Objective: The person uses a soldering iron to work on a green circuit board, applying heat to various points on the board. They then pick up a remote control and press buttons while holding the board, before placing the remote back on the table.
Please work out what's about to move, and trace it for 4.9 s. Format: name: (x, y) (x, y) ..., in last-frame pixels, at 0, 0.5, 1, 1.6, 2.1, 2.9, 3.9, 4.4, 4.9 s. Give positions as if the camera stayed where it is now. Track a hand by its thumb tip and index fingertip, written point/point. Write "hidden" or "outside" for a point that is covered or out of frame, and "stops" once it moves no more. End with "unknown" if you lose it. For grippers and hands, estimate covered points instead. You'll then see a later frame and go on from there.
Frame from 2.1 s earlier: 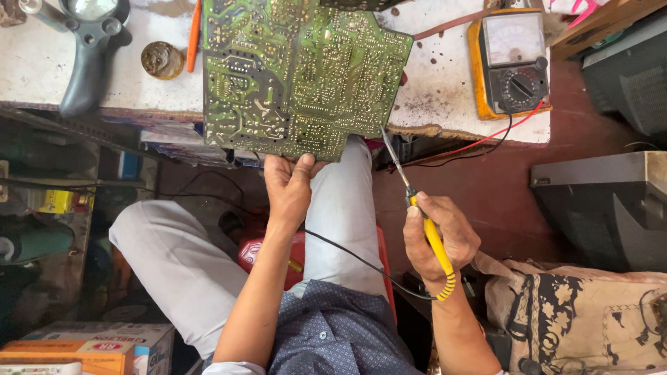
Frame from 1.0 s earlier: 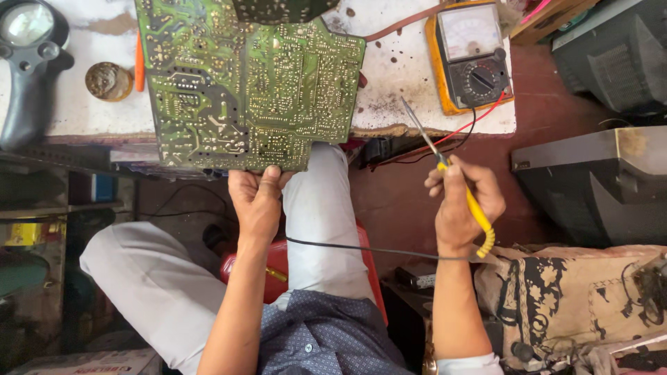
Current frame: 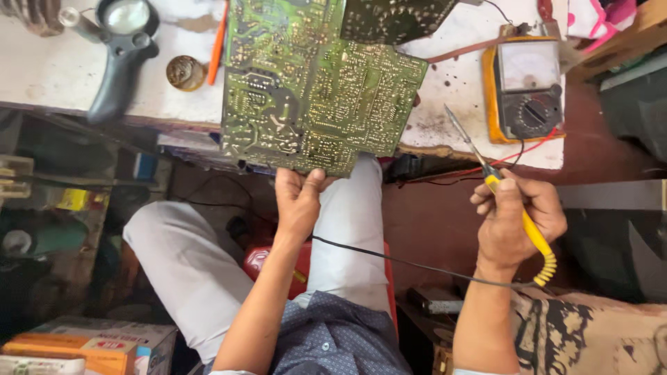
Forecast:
yellow-handled soldering iron: (502, 193) (503, 178) (501, 180) (430, 138) (419, 142) (412, 147) (423, 140) (382, 155) (393, 152)
large green circuit board: (316, 78) (314, 82) (316, 83) (332, 68) stops
left hand: (319, 169)/(307, 150) (322, 170)/(313, 151) (323, 171)/(313, 154) (333, 170)/(324, 152) (338, 173)/(330, 153) stops
right hand: (508, 177)/(502, 177) (502, 165)/(501, 167) (504, 164)/(503, 167) (446, 133)/(442, 140) (424, 135)/(423, 132) (411, 143)/(414, 135) (434, 129)/(431, 137) (384, 151)/(387, 149) (393, 152)/(397, 144)

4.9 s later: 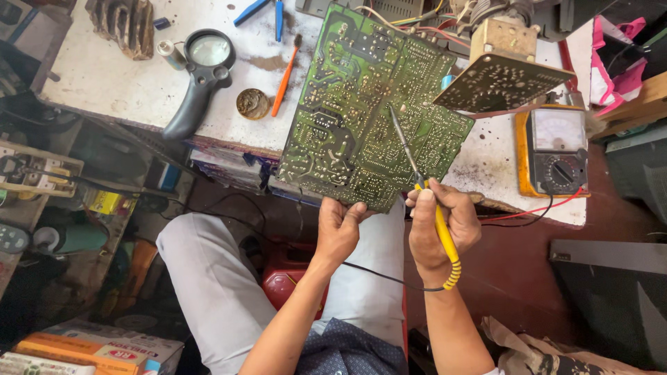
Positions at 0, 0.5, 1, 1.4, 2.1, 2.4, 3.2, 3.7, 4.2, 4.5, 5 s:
yellow-handled soldering iron: (425, 193) (426, 191) (440, 187) (446, 183) (439, 186) (425, 191) (446, 187) (450, 207) (444, 204) (439, 201) (447, 208)
right hand: (425, 193)/(429, 186) (426, 191)/(430, 183) (452, 182)/(448, 184) (456, 177)/(451, 178) (438, 186)/(443, 176) (422, 189)/(429, 182) (452, 185)/(452, 180) (463, 204)/(459, 196) (459, 200)/(451, 200) (454, 196)/(447, 200) (462, 205)/(455, 208)

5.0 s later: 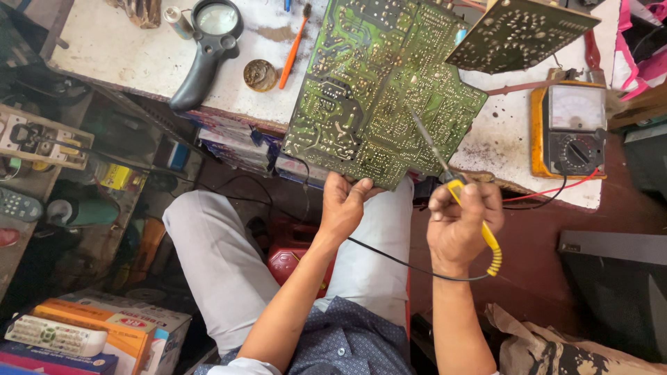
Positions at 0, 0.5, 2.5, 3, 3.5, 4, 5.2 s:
yellow-handled soldering iron: (457, 191) (462, 210) hidden hidden (127, 4) (144, 11) (120, 58)
large green circuit board: (381, 87) (382, 85) (390, 100) stops
right hand: (473, 187)/(466, 191) (478, 216)/(477, 204) (314, 270)/(316, 258) (307, 274)/(310, 261) (312, 264)/(312, 255) (313, 261)/(313, 248) (477, 208)/(486, 206)

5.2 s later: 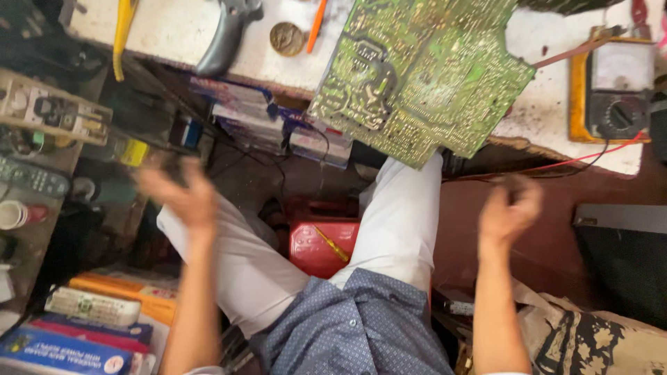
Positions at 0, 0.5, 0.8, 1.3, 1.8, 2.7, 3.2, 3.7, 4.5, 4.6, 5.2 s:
black remote control with green buttons: outside outside outside outside outside (312, 198) (346, 199) (339, 200) (329, 199) stops
left hand: (188, 159)/(161, 157) (334, 177)/(333, 166) (213, 190)/(161, 187) (169, 255)/(131, 121) outside (333, 203)/(304, 153) (361, 207)/(336, 155) (356, 204)/(328, 155) (350, 202)/(323, 153) stops
right hand: (498, 179)/(508, 177) (531, 161)/(548, 171) (440, 187)/(439, 181) (256, 298)/(186, 183) (298, 141)/(289, 142) (338, 161)/(326, 149) (357, 166)/(347, 164) (349, 163)/(343, 163) (346, 161)/(340, 161) (347, 161)/(342, 162) (352, 162)/(342, 160)

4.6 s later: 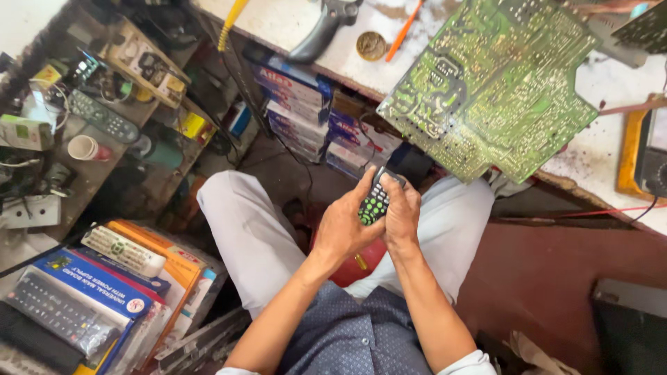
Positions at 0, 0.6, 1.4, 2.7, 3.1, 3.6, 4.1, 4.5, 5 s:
black remote control with green buttons: (375, 202) (371, 202) (66, 140) (401, 206) (413, 222) (407, 220) (397, 219) (377, 230) (379, 226)
left hand: (384, 216)/(370, 164) (381, 216)/(366, 164) (104, 139)/(54, 117) (405, 200)/(402, 178) (402, 146)/(414, 137) (411, 143)/(421, 136) (412, 148)/(421, 133) (416, 144)/(420, 131) (419, 151)/(420, 135)
right hand: (387, 178)/(382, 178) (393, 179)/(382, 176) (356, 239)/(361, 226) (437, 188)/(415, 178) (445, 207)/(426, 202) (428, 200)/(411, 189) (420, 182)/(401, 186) (394, 191)/(375, 198) (397, 186)/(378, 191)

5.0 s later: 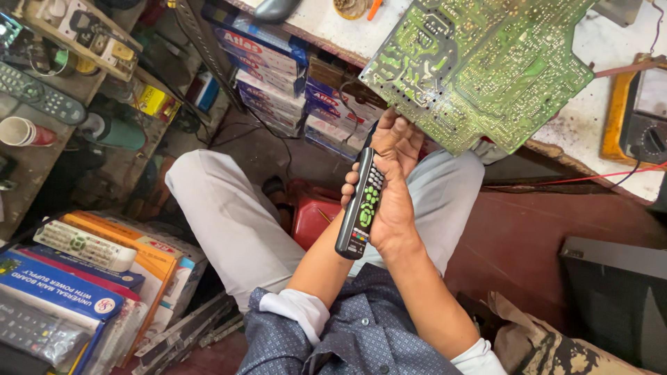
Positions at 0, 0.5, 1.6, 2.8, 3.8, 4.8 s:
black remote control with green buttons: (364, 204) (361, 205) (365, 216) (360, 196) (374, 217) (370, 218)
right hand: (379, 159)/(359, 165) (379, 159)/(357, 165) (382, 165)/(359, 173) (381, 151)/(360, 158) (396, 168)/(370, 174) (391, 169)/(367, 174)

